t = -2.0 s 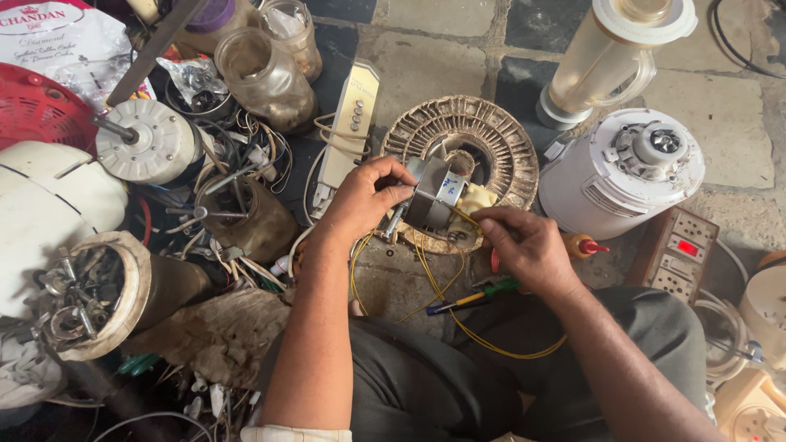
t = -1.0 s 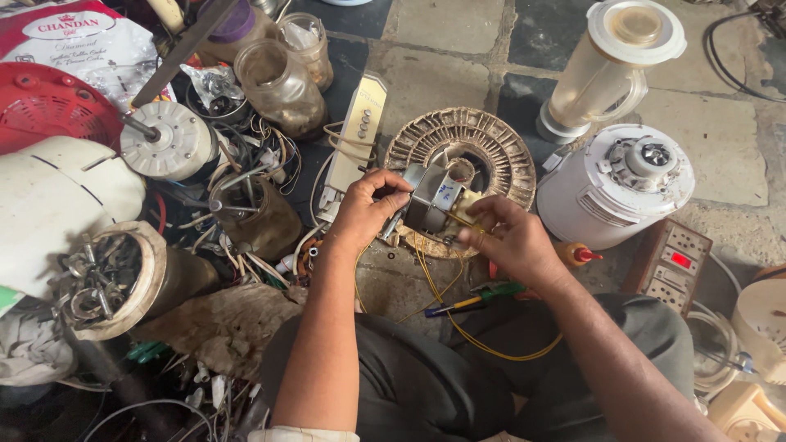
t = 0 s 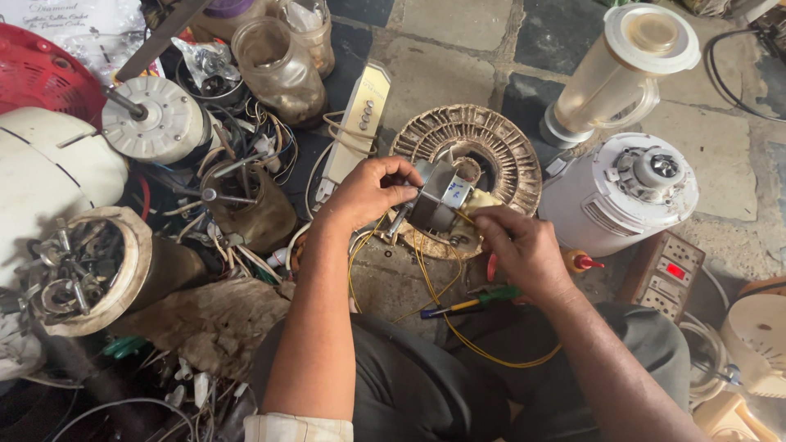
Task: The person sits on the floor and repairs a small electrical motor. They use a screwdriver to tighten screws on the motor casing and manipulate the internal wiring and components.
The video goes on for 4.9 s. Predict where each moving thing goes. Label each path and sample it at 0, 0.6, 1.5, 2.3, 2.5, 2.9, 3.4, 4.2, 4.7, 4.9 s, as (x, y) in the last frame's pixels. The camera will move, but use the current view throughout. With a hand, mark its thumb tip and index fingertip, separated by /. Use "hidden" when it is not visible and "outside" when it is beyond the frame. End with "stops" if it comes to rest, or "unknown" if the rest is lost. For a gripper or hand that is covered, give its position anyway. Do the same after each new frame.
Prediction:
right hand: (474, 230)/(476, 214) (473, 230)/(474, 215) (473, 232)/(474, 211) (477, 225)/(478, 212) (475, 228)/(478, 210) (472, 230)/(476, 212) (476, 226)/(475, 215) (472, 226)/(473, 210) (480, 211)/(478, 214) (492, 226)/(489, 225)

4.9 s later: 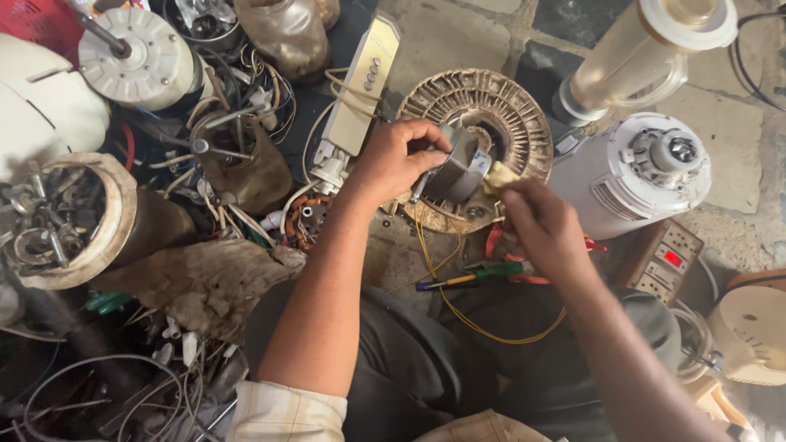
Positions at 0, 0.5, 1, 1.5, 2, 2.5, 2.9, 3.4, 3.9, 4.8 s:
small yellow tester screwdriver: (494, 184) (435, 237) (406, 222) (407, 228) (456, 227) (434, 241) (452, 241) (529, 153) (509, 135) (497, 144)
left hand: (444, 160)/(444, 148) (447, 158)/(445, 140) (449, 163)/(442, 143) (450, 161)/(444, 141) (450, 161)/(444, 139) (452, 160)/(444, 139) (450, 163)/(444, 145) (462, 129)/(469, 122) (467, 137)/(470, 129) (465, 133)/(463, 127)
right hand: (510, 201)/(505, 200) (436, 246)/(440, 233) (400, 226)/(403, 209) (397, 234)/(403, 219) (445, 224)/(450, 214) (430, 243)/(435, 231) (448, 252)/(460, 247) (494, 155)/(494, 142) (480, 139)/(477, 148) (477, 145)/(478, 150)

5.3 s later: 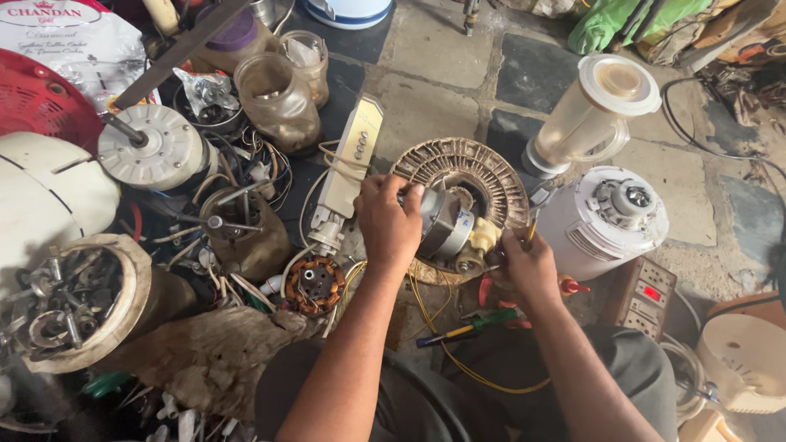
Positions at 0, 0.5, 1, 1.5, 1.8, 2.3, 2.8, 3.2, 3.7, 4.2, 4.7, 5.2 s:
small grey electric motor: (445, 226) (459, 216) (461, 213) (452, 220) (447, 220) (456, 231) (461, 231) (457, 233) (453, 231) stops
small yellow tester screwdriver: (532, 230) (544, 238) (555, 235) (542, 242) (527, 256) (524, 258) (513, 243) (489, 252) (488, 237) (495, 235) (491, 234) (488, 227)
left hand: (418, 189)/(408, 190) (422, 183)/(427, 192) (391, 182)/(403, 188) (412, 183)/(417, 190) (418, 181)/(417, 182) (441, 195)/(437, 196) (452, 193)/(447, 189) (451, 194)/(444, 191) (448, 194)/(444, 190) (441, 191)/(441, 186) (443, 195)/(442, 191) (450, 204)/(445, 198)
right hand: (504, 233)/(501, 236) (520, 223)/(517, 226) (542, 211)/(539, 214) (519, 222)/(512, 227) (500, 244)/(494, 249) (503, 243)/(501, 247) (484, 237)/(491, 235) (475, 247)/(485, 242) (469, 238)/(480, 234) (473, 246)/(478, 234) (470, 241)/(480, 232) (465, 237)/(479, 230)

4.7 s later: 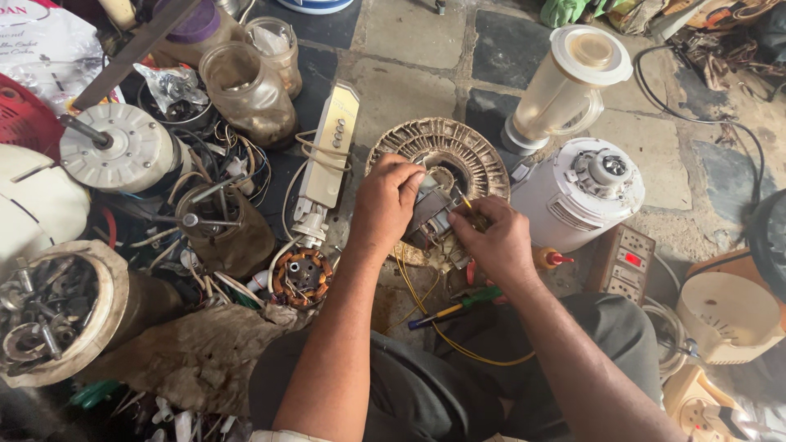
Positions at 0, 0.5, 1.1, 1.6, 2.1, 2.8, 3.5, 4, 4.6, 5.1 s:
small yellow tester screwdriver: (472, 210) (469, 203) (469, 203) (478, 234) (475, 243) (474, 243) (469, 236) (473, 242) (474, 240) (468, 233)
left hand: (422, 174)/(420, 170) (429, 183)/(424, 177) (425, 203)/(431, 187) (424, 199)/(427, 185) (424, 200)/(427, 183) (424, 200)/(427, 186) (424, 200)/(428, 187) (420, 194)/(426, 185) (426, 202)/(427, 187) (426, 201)/(427, 190)
right hand: (451, 218)/(461, 210) (446, 215)/(460, 207) (449, 216)/(460, 209) (482, 250)/(483, 228) (473, 255)/(476, 235) (473, 253)/(476, 233) (471, 246)/(475, 232) (463, 251)/(472, 231) (468, 247)/(477, 228) (469, 243)/(474, 231)

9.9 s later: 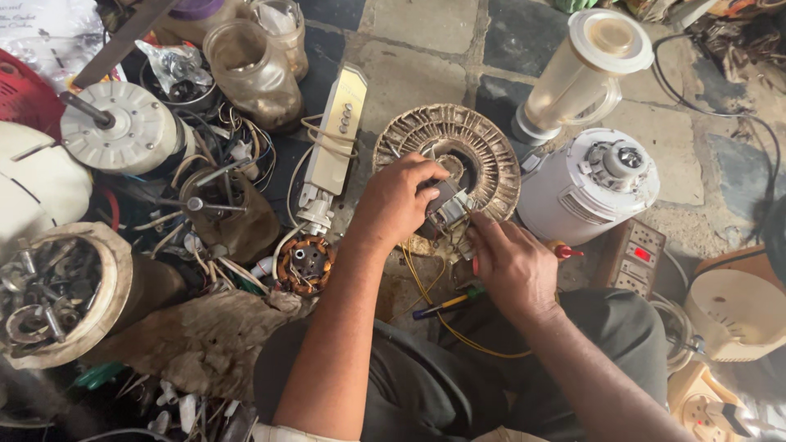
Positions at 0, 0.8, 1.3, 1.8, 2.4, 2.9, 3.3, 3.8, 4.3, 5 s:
small grey electric motor: (445, 204) (447, 192) (450, 189) (450, 189) (449, 186) (450, 188) (451, 188) (453, 191) (449, 189) (439, 187)
small yellow tester screwdriver: (470, 215) (496, 222) (503, 219) (514, 212) (488, 207) (492, 208) (492, 209) (492, 211) (489, 209) (447, 264)
left hand: (439, 193)/(444, 174) (410, 145)/(413, 149) (432, 139)/(431, 149) (429, 138)/(420, 151) (423, 142)/(426, 142) (428, 125)/(403, 136) (418, 133)/(422, 133) (421, 134)/(424, 139) (413, 128)/(410, 141) (39, 106)/(115, 118)
right hand: (472, 234)/(476, 215) (473, 236)/(486, 218) (481, 234)/(490, 220) (471, 225)/(504, 193) (450, 235)/(487, 183) (449, 233)/(489, 184) (451, 235)/(491, 185) (451, 234)/(487, 188) (450, 233)/(487, 186) (438, 268)/(441, 251)

